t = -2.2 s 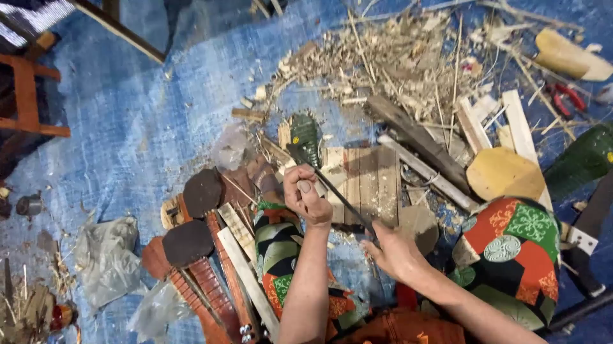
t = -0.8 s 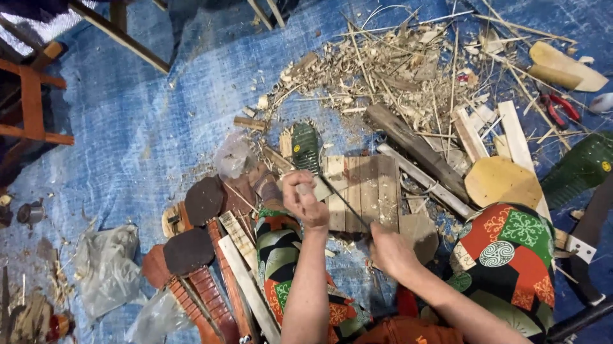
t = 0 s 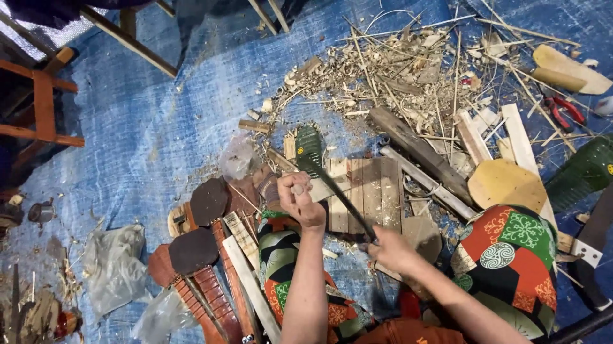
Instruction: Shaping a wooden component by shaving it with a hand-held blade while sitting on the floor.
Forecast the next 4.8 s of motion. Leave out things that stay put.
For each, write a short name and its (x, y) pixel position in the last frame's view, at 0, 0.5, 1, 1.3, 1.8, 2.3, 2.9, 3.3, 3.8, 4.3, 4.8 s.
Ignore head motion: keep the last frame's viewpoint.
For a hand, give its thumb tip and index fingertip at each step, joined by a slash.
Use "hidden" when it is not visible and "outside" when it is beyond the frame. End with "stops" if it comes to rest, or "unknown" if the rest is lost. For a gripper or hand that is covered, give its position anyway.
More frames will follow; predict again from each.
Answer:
right hand: (363, 249)/(365, 244) (370, 245)/(373, 235) (370, 251)/(370, 237) (361, 252)/(363, 230) (374, 244)/(376, 225) (368, 248)/(370, 246) (363, 250)/(371, 234) (361, 238)/(363, 238) (373, 242)/(374, 228) (360, 239)/(364, 239) (361, 245)/(367, 229)

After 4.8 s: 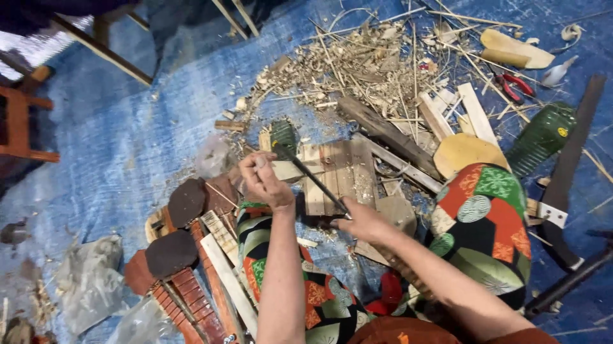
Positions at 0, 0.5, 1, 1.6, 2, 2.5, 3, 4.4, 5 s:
curved billhook blade with long wooden handle: (343, 209) (346, 221) (343, 226) (343, 226) (343, 226) (343, 226) (340, 220) (399, 219) (402, 211)
pale tapered wooden plank: (289, 170) (281, 187) (275, 188) (261, 184) (264, 181) (271, 182) (264, 182) (335, 242) (335, 242)
square slatted wooden work block: (339, 177) (339, 177) (339, 177) (340, 167) (340, 167) (337, 168) (338, 167) stops
left hand: (259, 158)/(265, 161) (245, 173)/(258, 175) (236, 176)/(250, 178) (228, 170)/(243, 171) (233, 163)/(248, 165) (239, 165)/(252, 164) (223, 170)/(239, 171) (302, 203)/(297, 200) (317, 189)/(303, 190)
right hand: (335, 226)/(341, 212) (351, 240)/(352, 221) (369, 182)/(377, 180) (368, 179)/(384, 180) (375, 181)/(384, 180) (360, 188)/(375, 172) (345, 201)/(333, 209) (397, 229)/(395, 212) (402, 227)/(399, 208)

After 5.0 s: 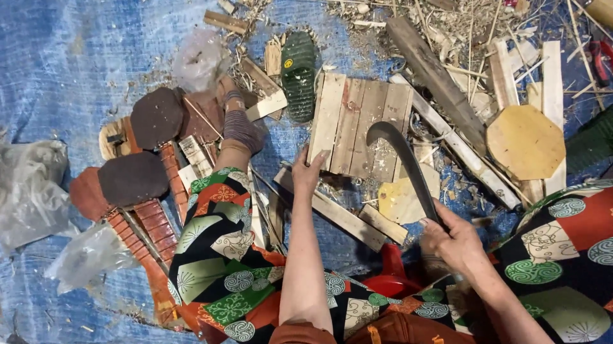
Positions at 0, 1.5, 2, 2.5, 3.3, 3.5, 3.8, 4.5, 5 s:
curved billhook blade with long wooden handle: (428, 205) (417, 210) (411, 214) (407, 215) (399, 215) (408, 221) (396, 240) (429, 265) (425, 257)
pale tapered wooden plank: (331, 210) (332, 202) (324, 203) (278, 206) (239, 150) (234, 127) (270, 91) (299, 64) (305, 130)
left hand: (325, 152)/(308, 147) (294, 175)/(283, 180) (300, 181)/(287, 183) (261, 186)/(251, 175) (226, 120)/(214, 103) (228, 93)/(214, 79) (254, 61)/(241, 44) (249, 9)/outside (252, 55)/(271, 60)
right hand: (423, 223)/(424, 200) (415, 223)/(414, 204) (403, 224)/(403, 205) (396, 226)/(395, 207) (403, 234)/(397, 212) (410, 239)/(404, 225) (400, 265)/(400, 253) (422, 285)/(432, 250) (415, 274)/(415, 260)

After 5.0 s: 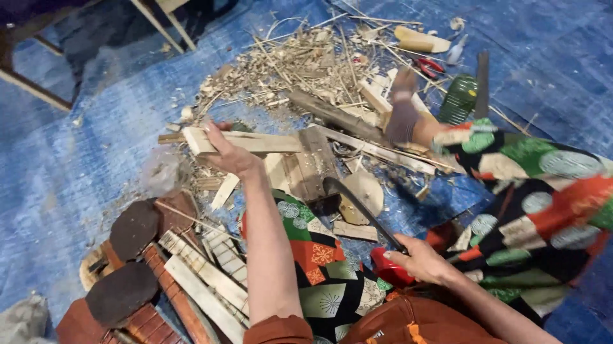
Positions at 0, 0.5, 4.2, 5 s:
curved billhook blade with long wooden handle: (389, 237) (379, 227) (335, 189) (362, 190)
pale tapered wooden plank: (245, 142) (247, 165) hidden (278, 134)
left hand: (205, 120)/(217, 122) (213, 152)/(221, 147) unknown
right hand: (391, 255)/(386, 247) (379, 239)/(379, 233) (474, 58)/(473, 38) (382, 203)/(370, 179)

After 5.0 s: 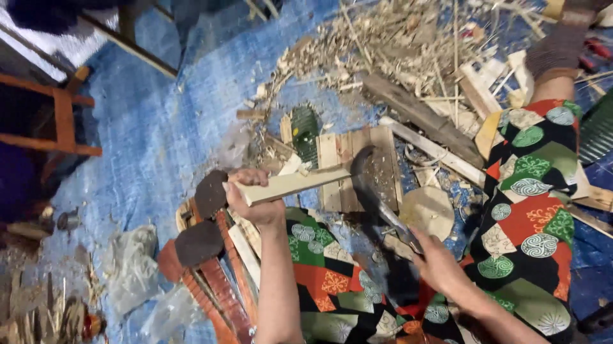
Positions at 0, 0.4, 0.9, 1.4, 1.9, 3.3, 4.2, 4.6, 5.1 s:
curved billhook blade with long wooden handle: (400, 229) (397, 233) (375, 225) (378, 229) (374, 244) (375, 246) (381, 234) (377, 242) (381, 234)
pale tapered wooden plank: (295, 183) (314, 182) (314, 186) (311, 187) (314, 185) (310, 188) stops
left hand: (228, 185)/(243, 184) (265, 170)/(274, 172) (252, 188)/(271, 188) (247, 176)/(273, 185) (258, 170)/(278, 179) (255, 179)/(282, 188) (250, 180)/(282, 189) (263, 183)/(285, 189) (275, 196)/(285, 193)
right hand: (416, 259)/(412, 223) (403, 258)/(397, 250) (374, 244)/(376, 241) (375, 248)/(379, 245) (370, 257)/(371, 256) (371, 261)/(374, 255) (374, 251)/(376, 247) (374, 259)/(374, 255) (371, 251)/(374, 251)

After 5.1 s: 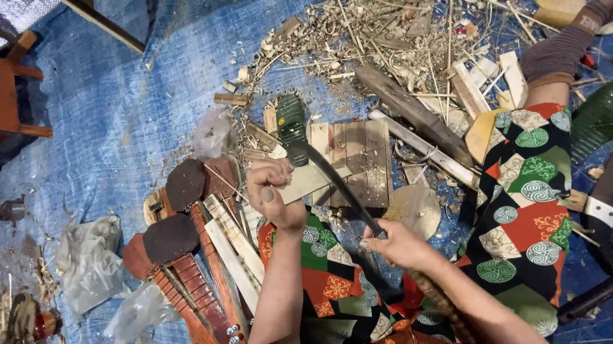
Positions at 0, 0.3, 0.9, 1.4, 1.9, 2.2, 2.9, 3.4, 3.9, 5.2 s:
curved billhook blade with long wooden handle: (374, 226) (373, 226) (366, 228) (367, 238) (371, 226) (373, 223) (370, 223) stops
left hand: (270, 186)/(280, 183) (272, 188)/(284, 184) (269, 176)/(272, 182) (270, 189)/(278, 190) (275, 180)/(283, 186) (285, 170)/(297, 175) (266, 173)/(280, 177) (266, 174)/(282, 178) (271, 170)/(285, 175) (280, 169)/(285, 177)

